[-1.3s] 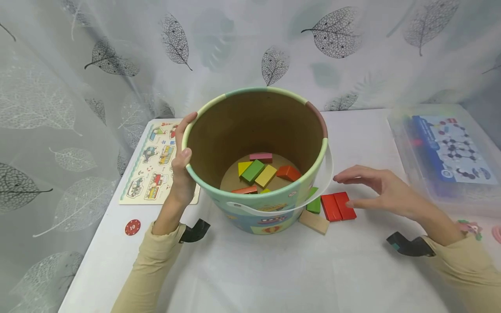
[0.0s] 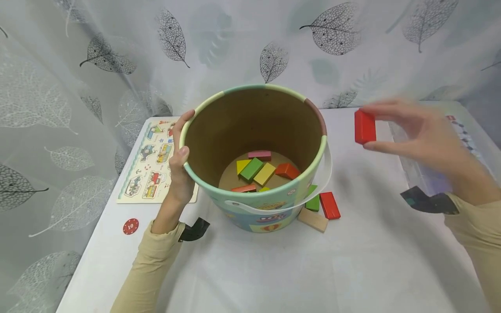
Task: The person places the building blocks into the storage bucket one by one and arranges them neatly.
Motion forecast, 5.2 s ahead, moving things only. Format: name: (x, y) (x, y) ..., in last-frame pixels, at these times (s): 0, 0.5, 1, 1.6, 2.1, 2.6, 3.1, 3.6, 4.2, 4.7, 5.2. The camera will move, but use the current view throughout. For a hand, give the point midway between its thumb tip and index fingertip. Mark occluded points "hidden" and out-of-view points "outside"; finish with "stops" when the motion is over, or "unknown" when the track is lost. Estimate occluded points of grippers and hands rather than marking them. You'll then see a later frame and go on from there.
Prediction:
red rectangular block: (365, 127) (298, 105) (271, 186) stops
red rectangular block: (330, 205) (330, 205) (330, 205) (330, 205) (330, 205) (332, 207) (363, 154) (313, 98) (276, 181) stops
right hand: (367, 131) (306, 108) (298, 109) (357, 125) (338, 196) (332, 209) (363, 158) (319, 101) (301, 104) (366, 118) (319, 190)

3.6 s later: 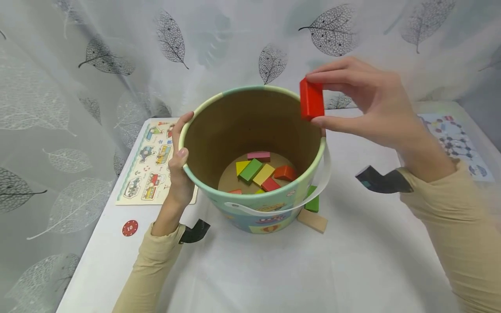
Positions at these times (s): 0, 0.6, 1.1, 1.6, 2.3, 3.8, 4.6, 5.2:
red rectangular block: (312, 99) (274, 183) stops
green rectangular block: (312, 201) (312, 201) (312, 201) (313, 202) (321, 194) (245, 186) stops
right hand: (317, 102) (300, 105) (364, 119) (318, 191) (322, 195) (293, 102) (364, 163) (313, 223)

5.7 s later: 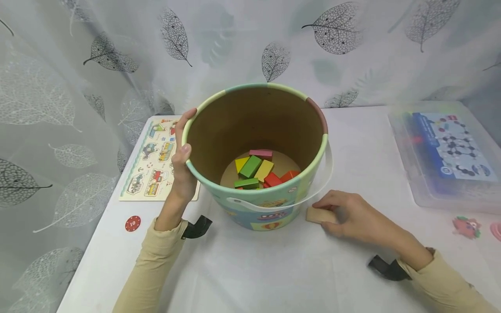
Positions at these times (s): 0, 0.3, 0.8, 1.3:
plain wooden block: (322, 216) (350, 177) (341, 89) (290, 105)
right hand: (322, 216) (350, 179) (347, 95) (297, 95)

